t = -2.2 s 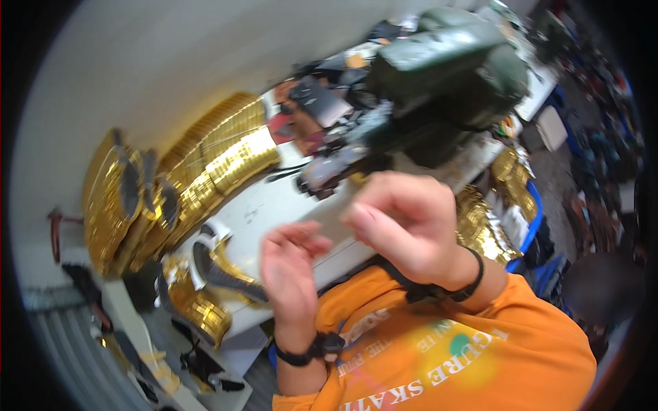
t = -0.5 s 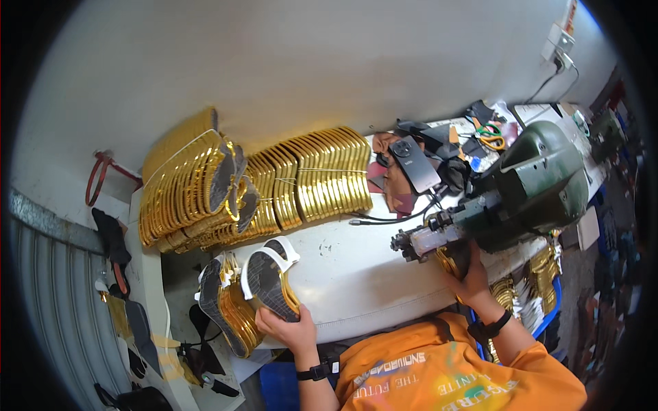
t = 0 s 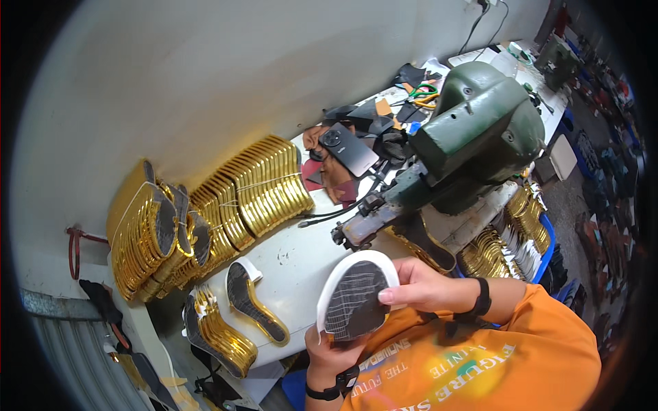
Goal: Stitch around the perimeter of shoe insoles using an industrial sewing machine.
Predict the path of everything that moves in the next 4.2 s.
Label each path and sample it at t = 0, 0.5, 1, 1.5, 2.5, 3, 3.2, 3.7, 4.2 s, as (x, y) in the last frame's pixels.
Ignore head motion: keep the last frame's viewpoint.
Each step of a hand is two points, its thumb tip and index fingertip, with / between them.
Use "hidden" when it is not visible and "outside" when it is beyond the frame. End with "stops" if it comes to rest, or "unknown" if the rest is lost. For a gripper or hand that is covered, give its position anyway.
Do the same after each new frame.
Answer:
gold-edged dark insole: (355, 303) (362, 298) (384, 290) (336, 303) (313, 306) (342, 298) (342, 287) (347, 258) (359, 239)
left hand: (368, 332)/(346, 309) (323, 302)/(338, 287) (360, 311)/(346, 302) (345, 318)/(340, 286) (352, 306)/(327, 291) (345, 306)/(344, 281) (358, 308)/(348, 281) (358, 314)/(348, 292) (365, 242)/(365, 192)
right hand: (380, 294)/(362, 286) (383, 282)/(370, 283) (402, 277)/(385, 269) (396, 325)/(384, 310) (373, 313)/(368, 294) (374, 296)/(384, 305) (370, 304)/(383, 310) (390, 281)/(383, 277) (384, 262)/(370, 257)

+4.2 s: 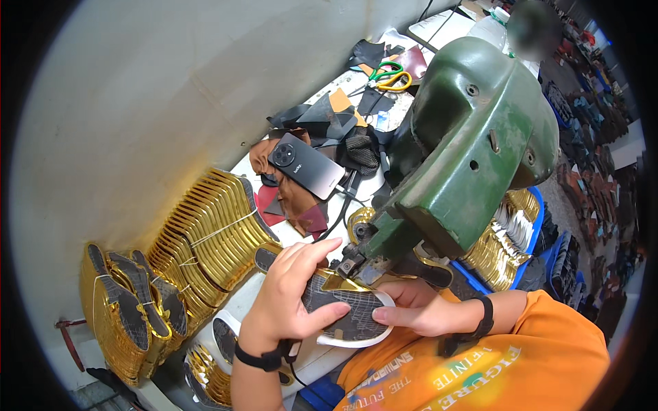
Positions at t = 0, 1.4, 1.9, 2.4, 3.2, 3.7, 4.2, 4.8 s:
gold-edged dark insole: (339, 301) (330, 300) (319, 298) (332, 305) (342, 308) (337, 360) (366, 380) (364, 368)
left hand: (348, 306)/(335, 244) (320, 283)/(300, 259) (295, 283)/(286, 279) (314, 314)/(310, 329) (335, 302)/(347, 320) (345, 382)/(342, 328) (383, 387)/(367, 353) (378, 359)/(363, 345)
right hand: (374, 316)/(356, 308) (356, 312)/(362, 324) (346, 295)/(361, 318) (355, 300)/(376, 310) (370, 292)/(368, 286) (372, 347)/(372, 341) (406, 368)/(404, 363) (404, 352)/(395, 358)

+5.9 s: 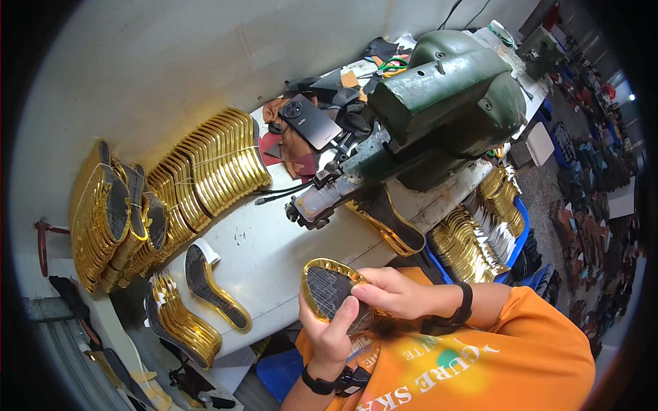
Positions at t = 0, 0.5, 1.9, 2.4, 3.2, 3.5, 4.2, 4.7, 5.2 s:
gold-edged dark insole: (334, 294) (347, 287) (323, 300) (334, 305) (386, 215) (390, 218) stops
gold-edged dark insole: (212, 288) (212, 288) (212, 288) (212, 288) (206, 282) (217, 291) (324, 299) (296, 292) (376, 287)
white-backed gold toe cover: (208, 251) (208, 251) (208, 251) (208, 251) (208, 253) (203, 253) (320, 259) (258, 259) (272, 277)
left hand: (352, 299)/(330, 273) (329, 300)/(341, 261) (270, 284)/(266, 279) (299, 295)/(288, 273) (231, 297)/(208, 303) (258, 303)/(233, 303) (335, 329)/(317, 282) (218, 310)/(258, 238) (232, 290)/(247, 239)
right hand: (354, 289)/(350, 298) (366, 272)/(352, 285) (344, 336)/(341, 308) (369, 320)/(349, 324) (388, 241)/(401, 206) (381, 252)/(388, 208) (349, 284)/(334, 271) (347, 329)/(335, 303) (360, 338)/(348, 316)

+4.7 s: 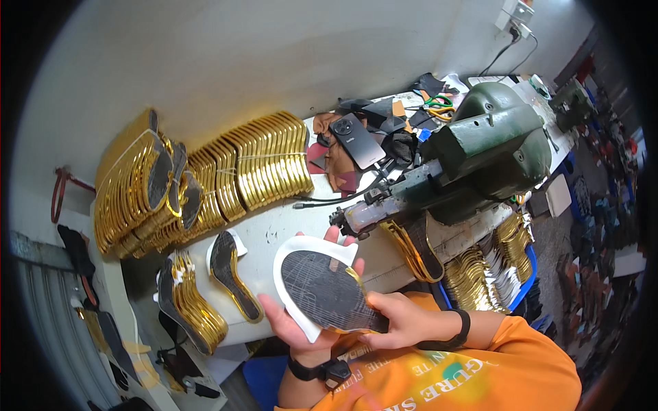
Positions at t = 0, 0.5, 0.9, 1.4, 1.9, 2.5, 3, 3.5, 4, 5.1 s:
gold-edged dark insole: (329, 294) (401, 302) (342, 304) (342, 302) (341, 300) (343, 298) (343, 297) (347, 281) (361, 266) (341, 293)
white-backed gold toe cover: (298, 257) (307, 277) (311, 266) (327, 258) (328, 256) (326, 255) (325, 253) (329, 235) (333, 227) (382, 285)
left hand: (253, 298)/(304, 238) (272, 281)/(290, 237) (277, 297)/(318, 235) (291, 288)/(323, 239) (286, 292)/(318, 240) (289, 295)/(321, 239) (286, 295)/(316, 234) (298, 269)/(329, 224) (355, 306)/(355, 258) (327, 306)/(328, 279)
right hand: (364, 337)/(358, 311) (377, 347)/(371, 323) (367, 326)/(378, 308) (367, 326)/(378, 307) (366, 327)/(380, 309) (367, 326)/(381, 308) (367, 324)/(378, 307) (366, 322)/(372, 296) (367, 315)/(374, 287) (384, 326)/(375, 301)

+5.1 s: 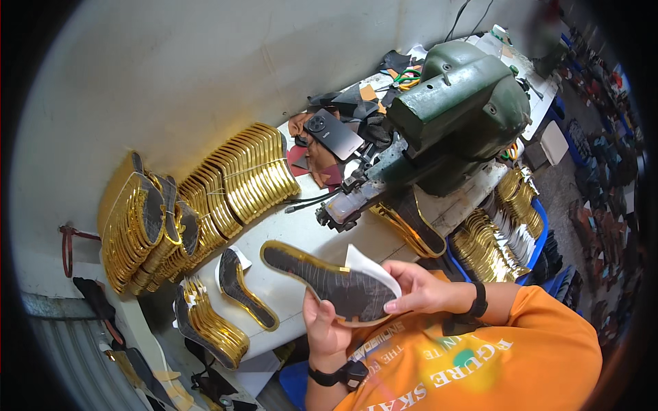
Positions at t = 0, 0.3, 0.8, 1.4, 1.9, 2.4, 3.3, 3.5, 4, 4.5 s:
gold-edged dark insole: (332, 285) (319, 295) (323, 294) (301, 293) (337, 280) (317, 263) (343, 224) (345, 228) (343, 229) (339, 225)
white-backed gold toe cover: (372, 269) (370, 283) (379, 294) (353, 261) (399, 308) (379, 271) (379, 231) (383, 238) (385, 238) (381, 232)
left hand: (327, 300)/(327, 273) (342, 308)/(326, 277) (355, 310)/(330, 280) (332, 287)/(297, 275) (342, 292)/(344, 264) (331, 278)/(322, 253) (347, 224)/(352, 172) (347, 222)/(351, 175) (348, 221)/(344, 182) (341, 213)/(330, 188)
right hand: (388, 309)/(376, 286) (380, 303)/(368, 287) (381, 292)/(382, 288) (355, 302)/(341, 278) (371, 288)/(386, 294) (376, 290)/(370, 286) (373, 245)/(359, 242) (370, 269)/(360, 270) (371, 267)/(360, 271) (367, 259)/(356, 259)

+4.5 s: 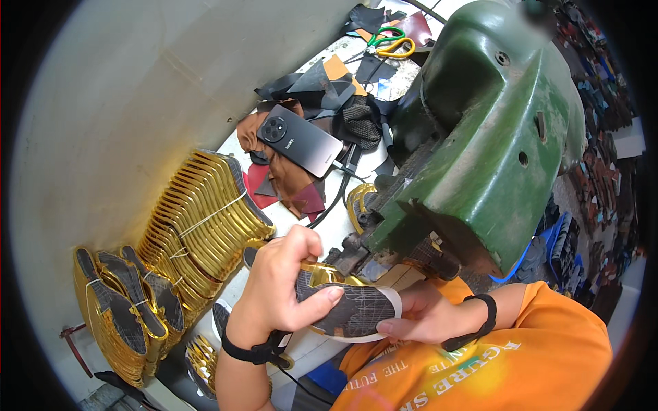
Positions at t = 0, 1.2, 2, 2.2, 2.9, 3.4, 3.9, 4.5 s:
gold-edged dark insole: (337, 301) (315, 296) (347, 303) (343, 303) (340, 352) (362, 371) (354, 359) (374, 364)
white-backed gold toe cover: (392, 302) (346, 316) (311, 267) (306, 265) (304, 331) (326, 354) (325, 344) (348, 348)
left hand: (338, 293)/(314, 258) (286, 288)/(279, 291) (337, 308)/(347, 322) (337, 303)/(347, 323) (358, 369)/(344, 319) (380, 381)/(367, 342) (379, 366)/(360, 338) (394, 364)/(381, 350)
right hand: (378, 332)/(365, 326) (347, 286)/(360, 309) (379, 297)/(379, 288) (378, 290)/(373, 285) (374, 337)/(372, 331) (400, 352)/(396, 353) (402, 362)/(387, 352) (395, 348)/(397, 356)

